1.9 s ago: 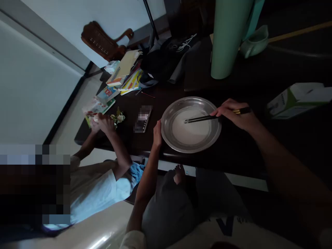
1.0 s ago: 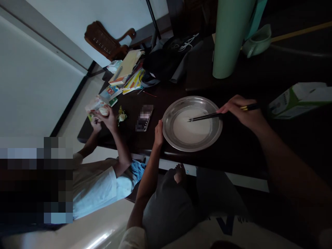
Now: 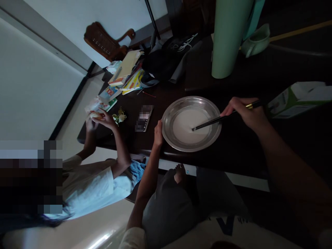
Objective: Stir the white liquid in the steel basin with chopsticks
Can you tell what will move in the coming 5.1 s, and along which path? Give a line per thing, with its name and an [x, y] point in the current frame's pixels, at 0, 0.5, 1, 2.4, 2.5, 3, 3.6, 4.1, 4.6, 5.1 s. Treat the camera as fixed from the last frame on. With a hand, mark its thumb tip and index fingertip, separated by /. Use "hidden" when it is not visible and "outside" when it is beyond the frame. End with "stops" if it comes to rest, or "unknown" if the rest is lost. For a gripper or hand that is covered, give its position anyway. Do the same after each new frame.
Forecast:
pair of black chopsticks with gold bands: [226, 117] [217, 119] [216, 117] [223, 114] [228, 114] [222, 119] [217, 115] [221, 113] [224, 111] [224, 111]
right hand: [228, 101]/[227, 116] [219, 110]/[218, 119] [216, 111]/[214, 117] [222, 104]/[220, 115] [228, 99]/[226, 114] [222, 106]/[222, 118] [217, 111]/[215, 116] [221, 108]/[218, 113] [224, 103]/[221, 112] [225, 101]/[222, 111]

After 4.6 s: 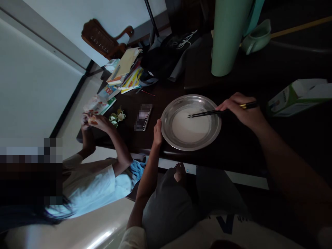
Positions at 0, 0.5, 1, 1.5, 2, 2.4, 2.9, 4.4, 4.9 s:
pair of black chopsticks with gold bands: [223, 111] [223, 111] [223, 112] [224, 113] [232, 110] [232, 110] [229, 111] [228, 111] [226, 114]
right hand: [223, 102]/[219, 111] [223, 100]/[220, 111] [223, 101]/[220, 113] [225, 100]/[222, 113] [233, 95]/[229, 111] [231, 97]/[228, 111] [230, 97]/[226, 111] [228, 95]/[226, 111] [227, 98]/[225, 113]

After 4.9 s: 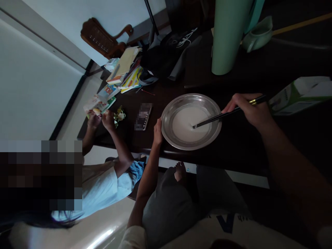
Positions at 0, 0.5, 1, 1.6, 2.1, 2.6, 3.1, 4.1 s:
pair of black chopsticks with gold bands: [229, 113] [222, 116] [219, 115] [223, 112] [227, 111] [230, 112] [234, 113] [225, 121]
right hand: [231, 97]/[228, 112] [223, 103]/[223, 115] [220, 107]/[220, 115] [223, 104]/[220, 113] [228, 100]/[225, 111] [232, 97]/[229, 111] [235, 96]/[231, 113] [226, 107]/[225, 120]

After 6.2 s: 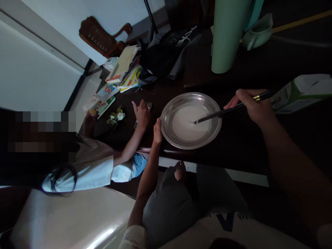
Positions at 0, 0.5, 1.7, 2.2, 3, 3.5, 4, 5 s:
pair of black chopsticks with gold bands: [233, 109] [232, 110] [223, 109] [226, 109] [219, 116] [220, 113] [227, 106] [231, 103]
left hand: [158, 118]/[166, 115] [158, 118]/[166, 115] [158, 118]/[166, 115] [158, 118]/[166, 115] [158, 118]/[166, 115] [159, 117]/[167, 114] [162, 115]/[169, 112] [165, 114]/[171, 112]
right hand: [234, 92]/[230, 108] [234, 92]/[231, 108] [223, 101]/[221, 110] [226, 97]/[224, 109] [219, 107]/[220, 115] [220, 105]/[220, 113] [227, 97]/[225, 107] [232, 92]/[230, 103]

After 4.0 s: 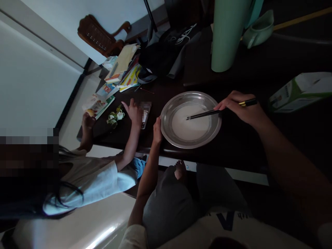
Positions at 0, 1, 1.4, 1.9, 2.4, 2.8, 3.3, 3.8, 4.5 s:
pair of black chopsticks with gold bands: [222, 110] [226, 107] [222, 107] [224, 108] [227, 107] [226, 107] [231, 105] [230, 107] [221, 107]
right hand: [222, 101]/[220, 111] [227, 96]/[225, 107] [223, 98]/[222, 108] [224, 97]/[222, 108] [227, 93]/[226, 108] [226, 94]/[225, 107] [232, 90]/[229, 105] [231, 92]/[229, 108] [221, 99]/[219, 108]

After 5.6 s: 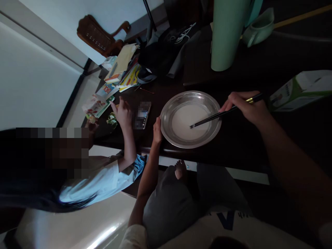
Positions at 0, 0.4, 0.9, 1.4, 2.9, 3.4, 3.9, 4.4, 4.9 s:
pair of black chopsticks with gold bands: [227, 111] [229, 110] [226, 112] [223, 113] [228, 108] [232, 109] [234, 110] [225, 114] [220, 113]
right hand: [228, 95]/[228, 111] [230, 94]/[227, 110] [226, 98]/[226, 111] [223, 101]/[223, 112] [228, 98]/[227, 109] [232, 95]/[230, 109] [233, 93]/[232, 110] [226, 100]/[226, 113] [221, 103]/[221, 113]

